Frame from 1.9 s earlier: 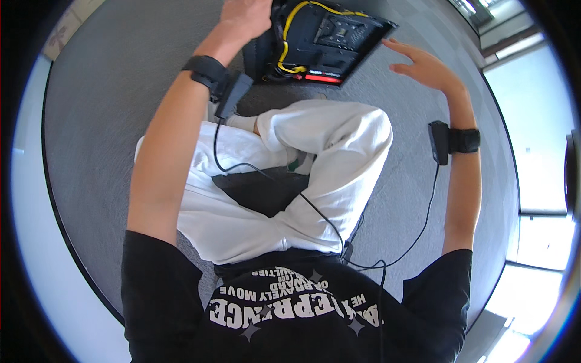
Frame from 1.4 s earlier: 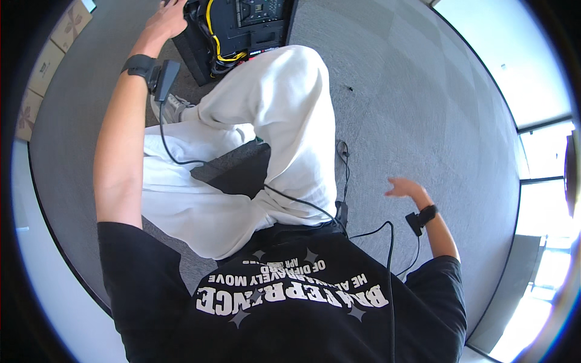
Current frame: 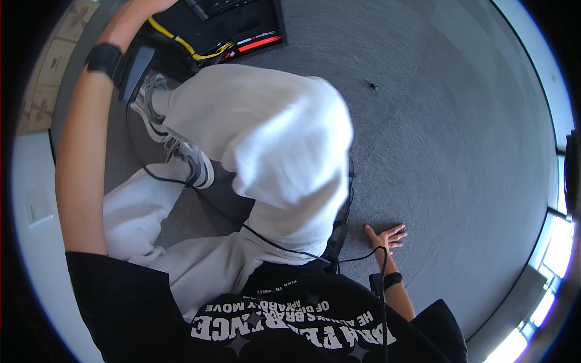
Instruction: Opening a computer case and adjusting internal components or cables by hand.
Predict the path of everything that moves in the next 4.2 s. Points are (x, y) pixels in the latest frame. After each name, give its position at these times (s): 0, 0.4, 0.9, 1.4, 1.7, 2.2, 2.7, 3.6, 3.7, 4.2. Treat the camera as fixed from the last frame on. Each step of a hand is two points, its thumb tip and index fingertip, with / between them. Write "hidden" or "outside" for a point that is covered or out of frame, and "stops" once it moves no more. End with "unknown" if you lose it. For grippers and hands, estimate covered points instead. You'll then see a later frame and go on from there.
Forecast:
black computer case side panel: (227, 201) (227, 201) (227, 201) (227, 201) (227, 201) (227, 201) (227, 201) (263, 211) (264, 214) (233, 245)
right hand: (364, 226)/(402, 224) (368, 222)/(398, 223) (380, 218)/(407, 228) (366, 225)/(404, 232) (370, 223)/(407, 230) (372, 231)/(406, 238) (360, 217)/(375, 215) (301, 218)/(327, 210) (302, 221)/(327, 212) (289, 284)/(300, 279)

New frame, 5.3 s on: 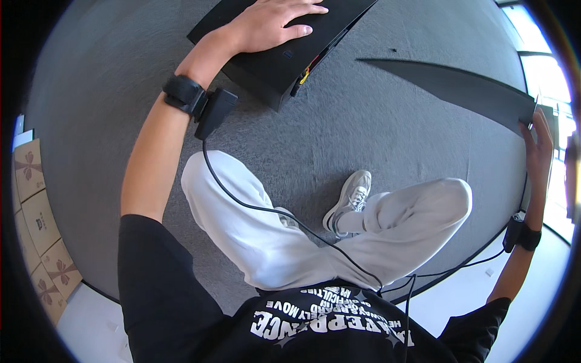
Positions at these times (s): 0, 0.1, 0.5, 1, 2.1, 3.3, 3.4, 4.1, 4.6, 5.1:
black computer case side panel: (458, 89) (452, 92) (425, 110) (416, 92) (315, 110) (338, 110) (333, 109) (329, 108) (354, 76) (352, 77)
left hand: (305, 32)/(321, 10) (303, 33)/(320, 2) (278, 74)/(313, 22) (261, 63)/(309, 32) (275, 201)/(258, 179) (249, 170)/(235, 168) (252, 173)/(238, 168) (287, 156)/(284, 139) (283, 105)/(269, 100) (228, 104)/(211, 115)
right hand: (525, 122)/(526, 107) (523, 114)/(524, 99) (471, 105)/(483, 103) (456, 85)/(466, 82) (419, 76)/(418, 76) (407, 89)/(420, 84) (406, 90)/(420, 84) (427, 63)/(426, 60) (410, 60)/(408, 44) (426, 70)/(429, 66)

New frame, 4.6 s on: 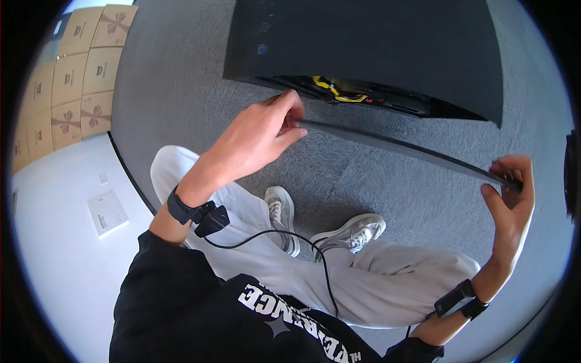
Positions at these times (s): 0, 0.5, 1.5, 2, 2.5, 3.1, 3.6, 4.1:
black computer case side panel: (409, 150) (420, 149) (411, 153) (404, 132) (383, 94) (325, 83) (340, 87) (346, 85)
left hand: (304, 132)/(295, 119) (262, 99)/(252, 97) (204, 32)/(228, 8) (221, 23)/(252, 3) (270, 86)/(266, 94) (266, 63)/(246, 63) (278, 62)/(256, 46) (295, 58)/(237, 21)
right hand: (485, 185)/(500, 163) (498, 208)/(505, 207) (499, 213)/(510, 210) (503, 209)/(512, 212) (504, 181)/(518, 190) (499, 159)/(511, 173) (489, 161)/(502, 171) (499, 165)/(510, 174)

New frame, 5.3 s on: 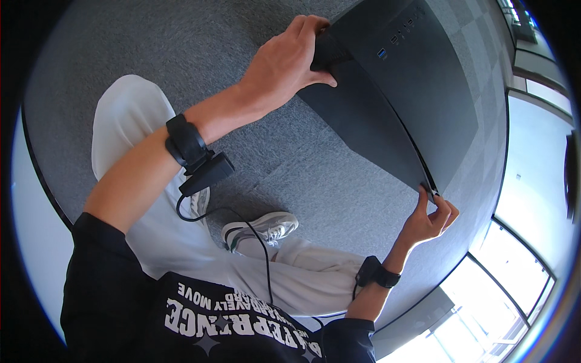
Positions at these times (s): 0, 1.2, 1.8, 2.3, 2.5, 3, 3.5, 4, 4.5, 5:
left hand: (334, 77)/(322, 27) (330, 75)/(318, 30) (323, 69)/(317, 32) (324, 70)/(319, 33) (321, 73)/(314, 37) (284, 83)/(262, 65) (297, 92)/(300, 90) (309, 98)/(307, 90) (304, 98)/(302, 91) (304, 91)/(305, 82)
right hand: (423, 185)/(433, 195) (432, 182)/(425, 179) (426, 181)/(425, 177) (425, 181)/(437, 177) (423, 178)/(444, 172) (425, 178)/(451, 166) (431, 187)/(453, 172) (432, 193)/(455, 177) (433, 189)/(453, 179) (432, 193)/(453, 184)

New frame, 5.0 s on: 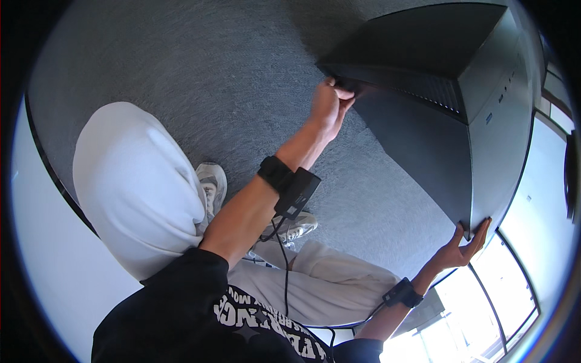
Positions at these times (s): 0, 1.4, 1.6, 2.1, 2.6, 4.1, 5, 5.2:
black computer case side panel: (419, 147) (412, 156) (412, 153) (420, 160) (416, 154) (425, 200) stops
small black thumbscrew: hidden hidden hidden hidden hidden (442, 201) (435, 194) (431, 179)
left hand: (353, 87)/(353, 75) (412, 117)/(421, 40) (408, 109)/(415, 42) (435, 116)/(475, 60) (425, 88)/(451, 44) (455, 209)/(462, 234) (461, 197)/(470, 239) (462, 201)/(469, 240)
right hand: (463, 222)/(485, 219) (456, 215)/(480, 213) (456, 214)/(481, 212) (454, 211)/(482, 210) (450, 199)/(482, 203) (422, 226)/(427, 222) (438, 191)/(440, 192) (428, 179)/(430, 176)

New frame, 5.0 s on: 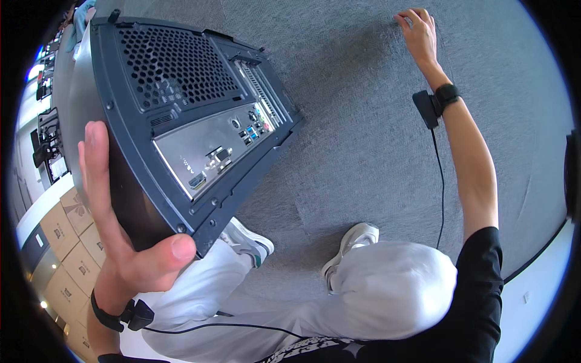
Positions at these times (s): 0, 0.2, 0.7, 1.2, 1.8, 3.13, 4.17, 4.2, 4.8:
small black thumbscrew: (399, 22) (318, 65) (285, 121) (290, 147) (361, 117) (375, 126) (375, 139) stops
left hand: (160, 213)/(180, 213) (162, 210)/(188, 206) (153, 212)/(181, 199) (161, 231)/(210, 262) (159, 300)/(65, 177) (162, 246)/(90, 139) (127, 241)/(76, 204) (125, 240)/(76, 205) (123, 240)/(87, 229)
right hand: (397, 13)/(401, 9) (326, 66)/(325, 58) (291, 120)/(289, 117) (300, 145)/(298, 144) (358, 119)/(359, 108) (397, 120)/(370, 120) (409, 122)/(415, 119) (411, 118)/(419, 111) (379, 138)/(379, 127)

